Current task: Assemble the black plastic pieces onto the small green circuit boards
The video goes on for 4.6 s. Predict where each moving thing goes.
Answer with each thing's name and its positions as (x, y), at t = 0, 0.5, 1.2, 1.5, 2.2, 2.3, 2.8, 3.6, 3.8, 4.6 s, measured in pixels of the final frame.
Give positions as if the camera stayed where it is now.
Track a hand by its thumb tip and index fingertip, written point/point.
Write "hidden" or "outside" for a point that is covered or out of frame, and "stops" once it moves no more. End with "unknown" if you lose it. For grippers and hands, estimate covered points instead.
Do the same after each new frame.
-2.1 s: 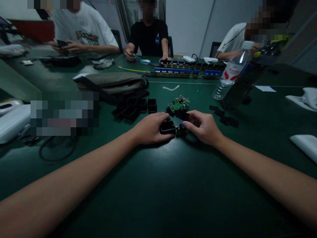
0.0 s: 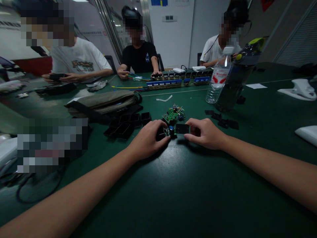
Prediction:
flat black plastic lid: (182, 129) (182, 130) (179, 135) stops
left hand: (170, 138)/(168, 130) (170, 139)/(169, 129) (175, 143)/(177, 129) (175, 143)/(177, 130) (174, 141)/(176, 129) (174, 140)/(175, 129) (175, 141)/(173, 130) stops
right hand: (184, 137)/(187, 133) (184, 138)/(185, 133) (183, 144)/(184, 137) (182, 145)/(185, 138) (182, 143)/(182, 135) (182, 143)/(182, 135) (182, 143)/(182, 135) (182, 143)/(181, 136) (182, 143)/(181, 135) (184, 139)/(180, 132)

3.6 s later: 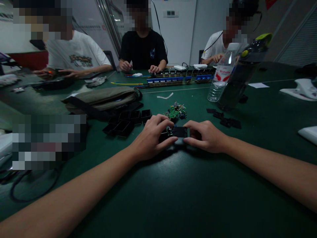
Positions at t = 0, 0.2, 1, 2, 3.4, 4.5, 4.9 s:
right hand: (183, 141)/(183, 134) (183, 141)/(183, 134) (186, 138)/(181, 130) (185, 134)/(185, 146) (184, 137)/(180, 122) stops

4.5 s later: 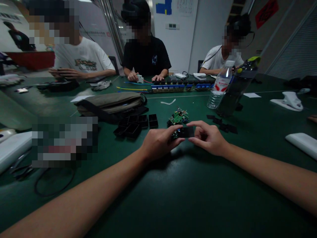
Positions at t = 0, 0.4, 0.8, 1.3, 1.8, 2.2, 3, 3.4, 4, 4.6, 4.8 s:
right hand: (189, 140)/(186, 126) (189, 139)/(186, 126) (189, 139)/(186, 127) (189, 139)/(186, 126) (190, 137)/(187, 125) (190, 137)/(185, 125) (189, 139)/(187, 132) stops

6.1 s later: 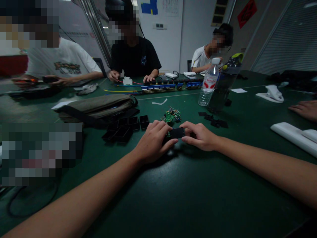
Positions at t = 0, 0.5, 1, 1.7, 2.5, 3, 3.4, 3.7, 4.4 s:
flat black plastic lid: (177, 133) (177, 134) (178, 134) (178, 134) (178, 136) (179, 137) (180, 140) stops
left hand: (177, 140)/(172, 135) (177, 140)/(171, 137) (177, 140)/(170, 139) (177, 140)/(169, 139) (179, 143)/(169, 139) (180, 145)/(171, 140) (182, 150)/(172, 142) (182, 151)/(172, 141) (183, 152)/(174, 141)
right hand: (181, 140)/(180, 133) (180, 141)/(179, 134) (180, 141)/(179, 134) (180, 141)/(180, 135) (180, 142)/(180, 136) (180, 146)/(179, 136) (181, 152)/(180, 140) stops

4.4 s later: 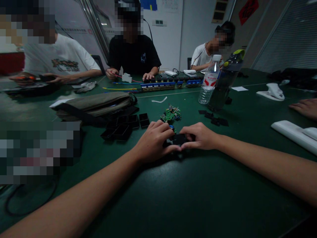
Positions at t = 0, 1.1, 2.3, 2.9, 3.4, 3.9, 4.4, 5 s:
left hand: (182, 151)/(173, 139) (180, 145)/(171, 138) stops
right hand: (180, 150)/(180, 139) (180, 146)/(180, 139) (180, 145)/(182, 138) (181, 144)/(181, 137) (181, 144)/(181, 137) (181, 144)/(183, 138) (180, 144)/(186, 139) (180, 144)/(186, 139)

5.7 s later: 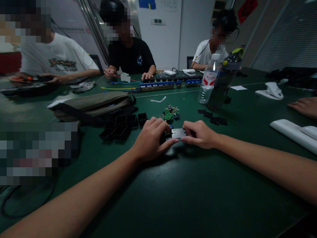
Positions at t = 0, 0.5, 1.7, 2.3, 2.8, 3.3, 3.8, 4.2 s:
black plastic open case: (163, 137) (162, 133) (165, 135) (164, 134) (162, 132) (165, 129) (165, 128) (167, 132)
flat black plastic lid: (178, 133) (182, 123) hidden hidden hidden hidden hidden hidden
small green circuit board: (169, 131) (170, 130) (176, 132) (177, 130) (178, 128) (179, 127) (178, 127) (179, 133)
left hand: (178, 140)/(168, 135) (169, 135)/(167, 128) (173, 138)/(173, 130) (171, 137)/(172, 129) (163, 139)/(167, 126) (171, 135)/(166, 128) (169, 135)/(167, 124) (174, 140)/(171, 130)
right hand: (180, 140)/(188, 136) (182, 125)/(191, 130) (179, 138)/(177, 129) (181, 136)/(178, 127) (181, 134)/(178, 126) (181, 133)/(179, 125) (181, 134)/(179, 126) (181, 138)/(178, 128)

